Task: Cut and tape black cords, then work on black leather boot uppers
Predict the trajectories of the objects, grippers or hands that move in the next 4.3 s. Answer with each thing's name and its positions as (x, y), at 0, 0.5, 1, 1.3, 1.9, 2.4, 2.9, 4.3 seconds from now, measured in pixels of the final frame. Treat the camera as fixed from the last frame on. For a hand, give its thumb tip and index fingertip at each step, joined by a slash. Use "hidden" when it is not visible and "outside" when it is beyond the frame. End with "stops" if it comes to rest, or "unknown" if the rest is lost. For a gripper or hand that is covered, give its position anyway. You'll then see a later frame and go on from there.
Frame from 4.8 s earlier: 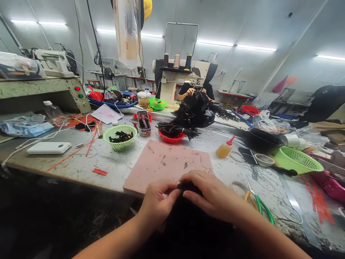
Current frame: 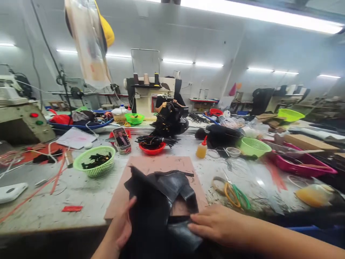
black leather boot upper: (159, 205) (158, 209) (148, 209) (150, 219) (155, 225) (154, 226) (152, 230) (148, 250)
left hand: (135, 196)/(141, 189) (143, 210)/(144, 190) (136, 204)/(142, 206) (139, 209)/(145, 212) (143, 209)/(145, 223) (144, 210)/(147, 222) (145, 220)/(154, 207) (143, 233)/(138, 221)
right hand: (203, 234)/(191, 226) (148, 185)/(134, 185) (149, 218)/(150, 203) (158, 220)/(151, 225) (157, 225)/(150, 230) (156, 227)/(147, 229) (156, 225)/(151, 227) (156, 258)/(157, 257)

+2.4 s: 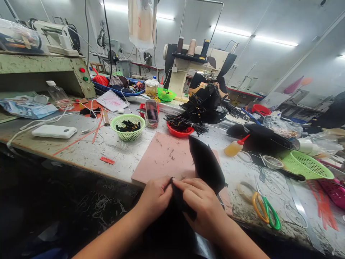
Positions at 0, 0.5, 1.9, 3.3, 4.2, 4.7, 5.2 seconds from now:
black leather boot upper: (183, 201) (179, 204) (178, 220) (185, 228) (187, 220) (189, 225) (188, 224)
left hand: (172, 183)/(173, 194) (171, 191)/(181, 183) (171, 203)/(166, 190) (173, 205)/(174, 201) (175, 199)/(173, 203) (181, 203)/(187, 196) (181, 198)/(179, 198)
right hand: (186, 204)/(177, 202) (183, 200)/(178, 200) (188, 232)/(188, 231) (172, 197)/(177, 198) (180, 188)/(183, 191) (188, 188)/(183, 189) (186, 189)/(180, 185)

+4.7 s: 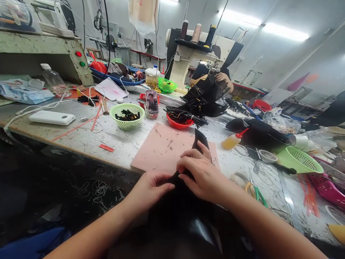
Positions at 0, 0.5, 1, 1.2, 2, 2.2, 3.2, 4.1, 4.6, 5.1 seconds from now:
black leather boot upper: (183, 205) (182, 205) (188, 196) (188, 196) (189, 197) (190, 193) (227, 195) (196, 211) (186, 215) (181, 208)
left hand: (176, 187)/(183, 181) (177, 183)/(175, 183) (177, 185)/(185, 174) (178, 184)/(185, 174) (180, 184)/(179, 185) (182, 177)/(179, 184) (164, 183)/(169, 184) (187, 204)/(200, 198) (182, 192)/(191, 182) (177, 183)/(183, 172)
right hand: (184, 174)/(180, 174) (183, 175)/(176, 171) (182, 167)/(178, 155) (181, 169)/(177, 158) (177, 175)/(176, 157) (184, 158)/(180, 152) unknown

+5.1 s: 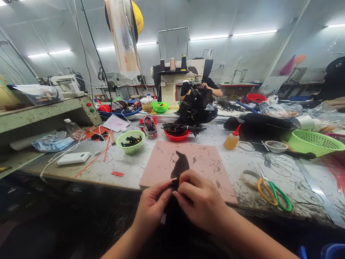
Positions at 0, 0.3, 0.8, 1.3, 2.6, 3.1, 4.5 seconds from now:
black leather boot upper: (177, 209) (174, 209) (174, 207) (173, 203) (170, 206) (174, 202) (173, 200)
left hand: (172, 189)/(177, 179) (170, 187)/(174, 179) (170, 185)/(173, 181) (167, 181)/(167, 176) (168, 190)/(173, 181) (168, 187)/(176, 183) (173, 186)/(180, 176)
right hand: (179, 190)/(180, 199) (179, 187)/(178, 196) (178, 186)/(179, 191) (182, 179)/(183, 186) (173, 186)/(176, 185) (177, 177)/(180, 177) (179, 172)/(182, 176)

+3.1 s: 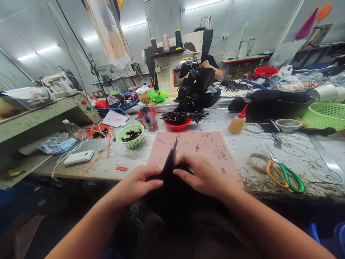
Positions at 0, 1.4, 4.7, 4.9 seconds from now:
black leather boot upper: (175, 194) (174, 193) (264, 99) (264, 99)
black leather boot upper: hidden hidden (198, 160) (191, 169)
left hand: (166, 183)/(175, 177) (171, 180)/(179, 169) (171, 159)/(178, 160) (176, 167)/(172, 159)
right hand: (175, 170)/(178, 171) (177, 166)/(181, 170) (249, 185)/(237, 183) (222, 196)/(212, 189)

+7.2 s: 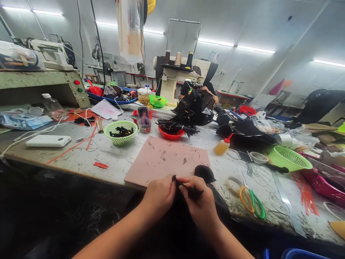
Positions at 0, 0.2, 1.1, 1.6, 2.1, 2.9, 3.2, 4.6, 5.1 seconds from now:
black leather boot upper: (183, 212) (183, 213) (180, 209) (179, 213) (185, 218) (184, 209) (180, 191) (169, 205) (175, 214)
left hand: (173, 181)/(175, 189) (173, 181)/(175, 189) (168, 184)/(176, 174) (168, 187)/(175, 178) (175, 186)/(175, 181) (167, 182)/(166, 177) (160, 175)/(159, 171) (166, 177)/(166, 174) (168, 187)/(166, 182)
right hand: (184, 187)/(183, 191) (183, 187)/(182, 191) (184, 210)/(181, 206) (189, 191)/(188, 195) (178, 196)/(172, 182) (192, 199)/(192, 166) (215, 175)/(201, 169) (171, 200)/(173, 200) (170, 187)/(176, 190)

